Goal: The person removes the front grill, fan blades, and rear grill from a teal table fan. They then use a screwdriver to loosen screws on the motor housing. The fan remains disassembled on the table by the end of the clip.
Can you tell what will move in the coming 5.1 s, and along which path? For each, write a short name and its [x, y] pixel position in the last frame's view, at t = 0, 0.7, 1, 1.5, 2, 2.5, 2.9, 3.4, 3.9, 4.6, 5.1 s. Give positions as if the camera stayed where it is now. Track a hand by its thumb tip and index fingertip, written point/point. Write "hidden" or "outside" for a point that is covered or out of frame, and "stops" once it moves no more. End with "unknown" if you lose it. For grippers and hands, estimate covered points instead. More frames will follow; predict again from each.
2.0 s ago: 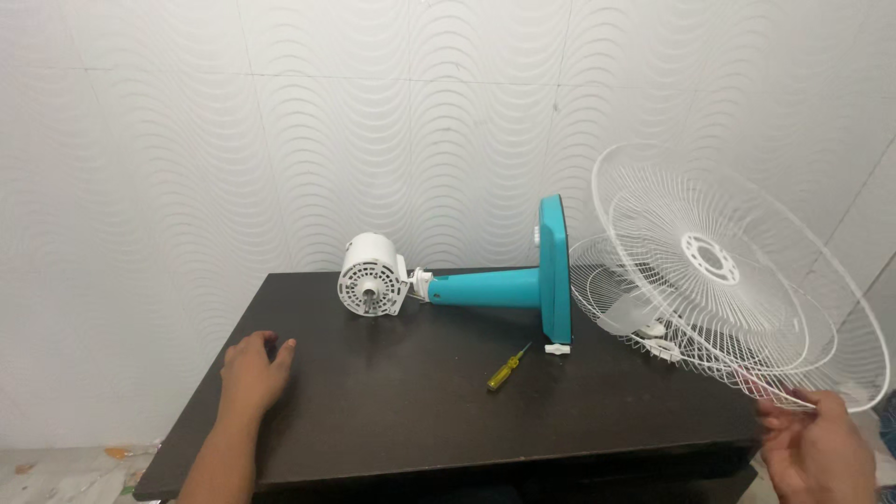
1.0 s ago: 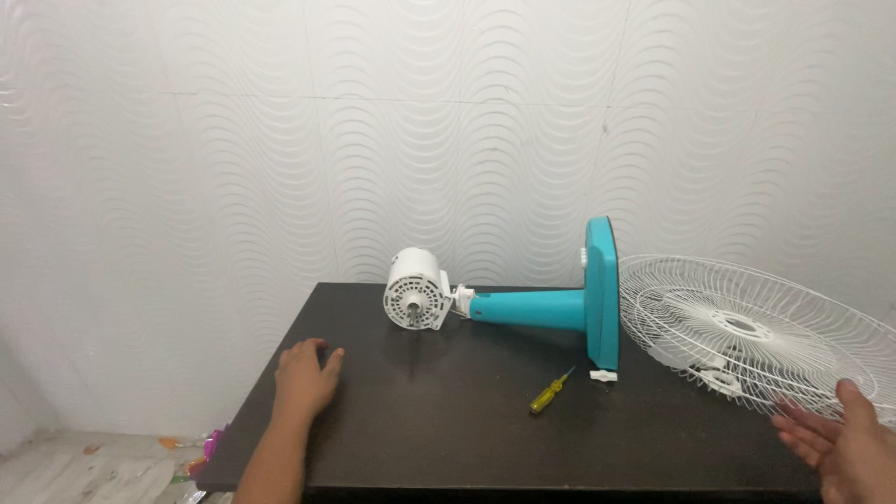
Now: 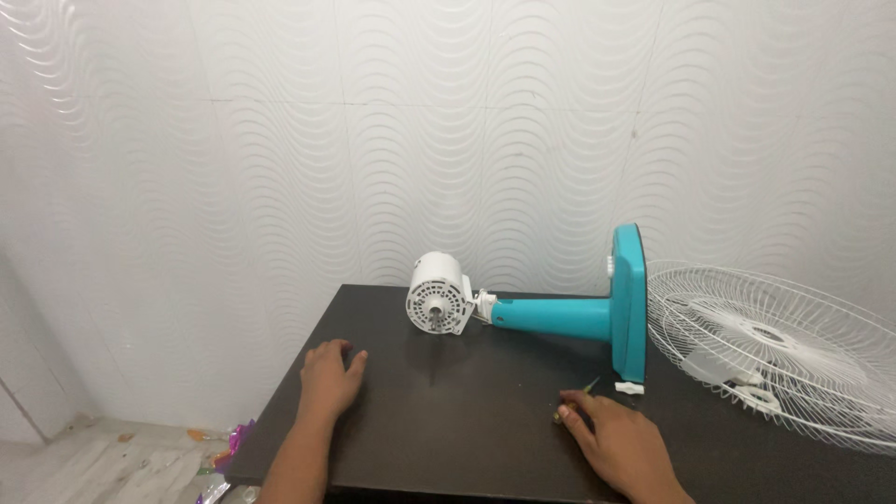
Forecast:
yellow screwdriver: [575, 400] [582, 410] [584, 413] [583, 399] [456, 361] [449, 343] [441, 345] stops
white fan motor housing: [438, 294] [438, 294] [437, 295] [405, 300] [401, 307] [391, 314] stops
left hand: [364, 353]/[346, 345] [438, 351]/[412, 286] [442, 319]/[433, 279] [405, 326]/[396, 287] [415, 339]/[388, 295] [418, 345]/[382, 300] [418, 343]/[385, 299] [420, 344]/[386, 297] stops
right hand: [569, 409]/[573, 393] [569, 432]/[578, 413] [575, 434]/[583, 416] [571, 418]/[576, 387] [458, 370]/[457, 355] [437, 341]/[448, 336] [430, 345]/[436, 335] [431, 346]/[435, 335] [427, 345]/[432, 333] [429, 339]/[433, 336] [422, 342]/[429, 333]

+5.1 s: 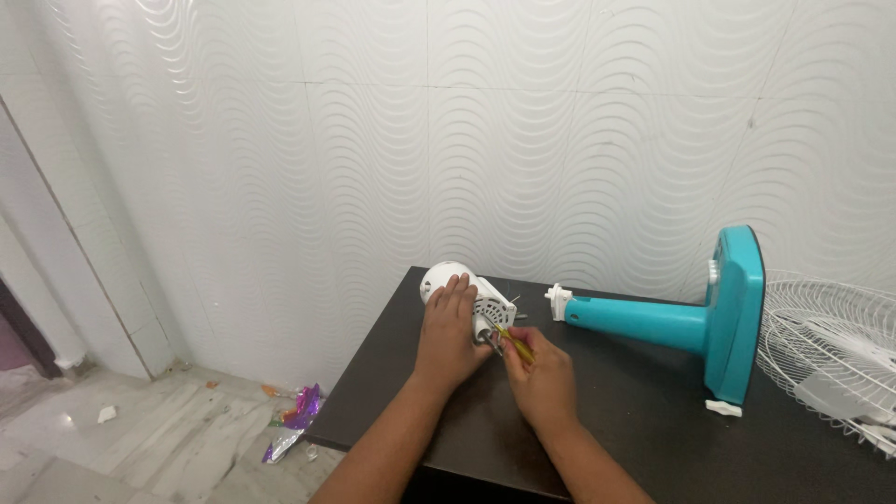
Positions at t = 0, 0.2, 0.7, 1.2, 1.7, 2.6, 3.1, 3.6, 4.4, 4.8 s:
yellow screwdriver: [512, 343] [515, 342] [512, 339] [515, 341] [517, 343] [513, 347] [513, 347] [514, 343] [523, 333] [527, 331]
right hand: [504, 339]/[511, 331] [508, 338]/[514, 334] [509, 333]/[516, 333] [512, 332]/[517, 330] [506, 337]/[511, 332] [503, 346]/[504, 335] [503, 343]/[506, 334] [508, 335]/[514, 334] [507, 325]/[511, 321] [513, 314]/[517, 321]

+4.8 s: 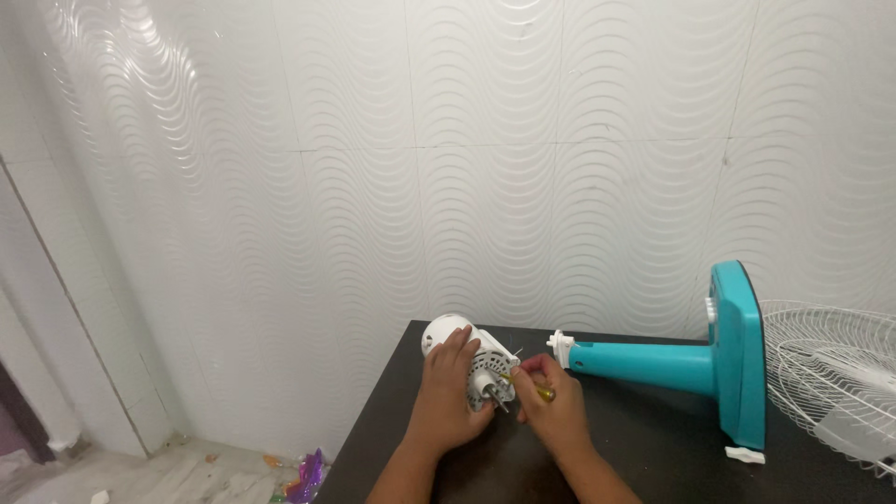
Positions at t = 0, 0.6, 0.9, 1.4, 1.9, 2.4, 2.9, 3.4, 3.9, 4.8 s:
yellow screwdriver: [529, 388] [527, 385] [522, 388] [522, 373] [524, 358] [490, 323] [497, 323] [532, 356] [536, 361] [530, 364]
left hand: [491, 399]/[475, 342] [470, 379]/[470, 345] [469, 379]/[471, 345] [468, 383]/[472, 349] [472, 384]/[476, 350] [473, 385]/[477, 351] [473, 383]/[477, 351] stops
right hand: [514, 371]/[518, 377] [517, 375]/[517, 379] [506, 381]/[506, 379] [511, 373]/[508, 365] [514, 358]/[528, 328] [484, 338]/[484, 298] [494, 334]/[500, 308] [529, 352]/[541, 337] [537, 354]/[546, 346] [533, 358]/[540, 351]

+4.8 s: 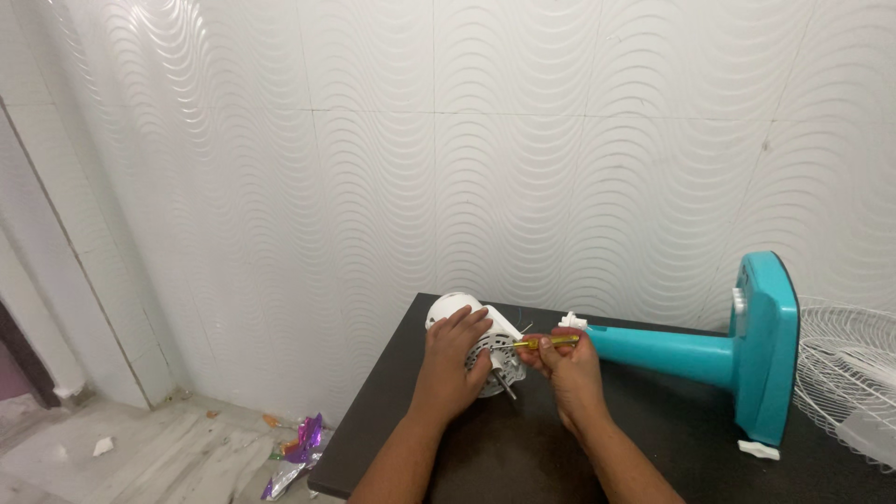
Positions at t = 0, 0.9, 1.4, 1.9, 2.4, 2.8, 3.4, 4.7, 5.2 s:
yellow screwdriver: [542, 343] [545, 340] [547, 339] [543, 340] [539, 330] [523, 305] [528, 311] [521, 351] [517, 355]
left hand: [486, 353]/[490, 322] [484, 353]/[488, 323] [485, 355]/[488, 323] [483, 353]/[488, 323] [482, 351]/[487, 320] [479, 353]/[486, 321] [481, 353]/[486, 321] [479, 372]/[489, 318] [480, 374]/[488, 320]
right hand: [546, 337]/[553, 331] [549, 334]/[557, 328] [549, 334]/[558, 326] [545, 334]/[556, 325] [537, 325]/[549, 313] [515, 308]/[529, 272] [524, 309]/[537, 277] [494, 352]/[508, 354] [496, 357]/[504, 351]

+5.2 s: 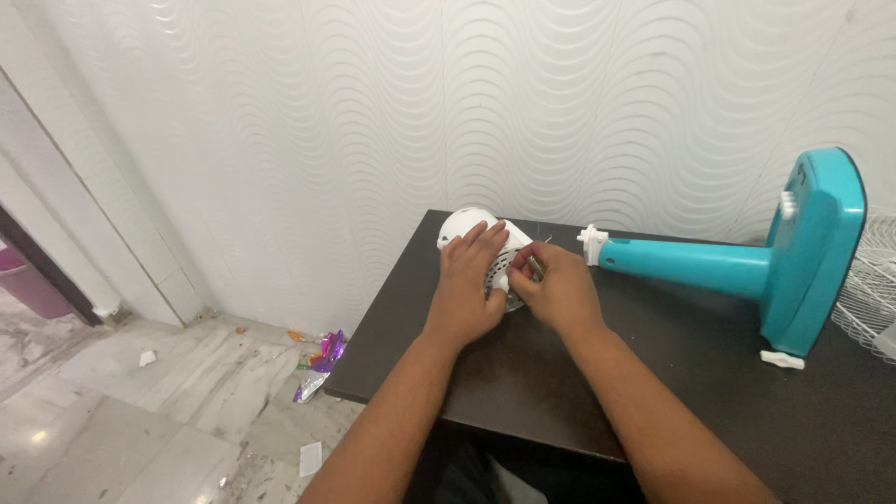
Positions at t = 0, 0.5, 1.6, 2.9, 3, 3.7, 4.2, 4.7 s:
yellow screwdriver: [533, 269] [534, 273] [565, 280] [556, 285] stops
left hand: [494, 288]/[503, 231] [490, 287]/[503, 230] [503, 279]/[502, 239] [512, 291]/[496, 231] stops
right hand: [511, 271]/[519, 264] [511, 272]/[513, 260] [588, 230]/[572, 252] [554, 278]/[557, 275] [555, 276]/[557, 276] [558, 271]/[551, 286] [554, 275]/[548, 290] [543, 280]/[539, 275]

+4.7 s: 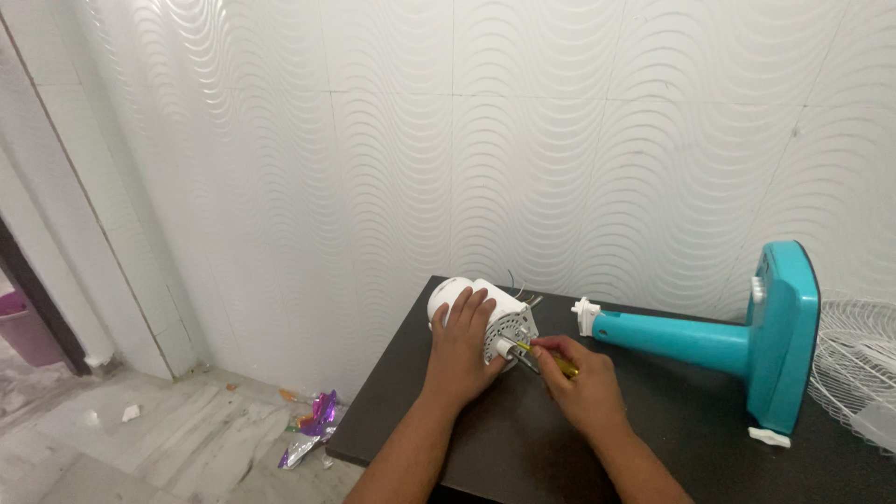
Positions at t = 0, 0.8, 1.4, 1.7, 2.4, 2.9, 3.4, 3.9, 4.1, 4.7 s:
yellow screwdriver: [547, 358] [552, 361] [552, 354] [553, 351] [552, 354] [547, 358] [541, 360] [512, 320] [501, 313] [507, 321]
left hand: [506, 357]/[492, 305] [505, 358]/[492, 304] [501, 363]/[494, 307] [501, 362]/[493, 308] [490, 359]/[490, 310] [487, 328]/[475, 312] [487, 328]/[472, 310] [484, 331]/[470, 312] [484, 331]/[471, 313] [476, 322]/[471, 311]
right hand: [537, 354]/[534, 348] [537, 357]/[537, 349] [541, 355]/[545, 345] [541, 355]/[544, 343] [542, 362]/[542, 349] [537, 368]/[534, 355] [530, 369]/[528, 355] [505, 329]/[514, 298] [497, 327]/[496, 283] [503, 330]/[506, 285]

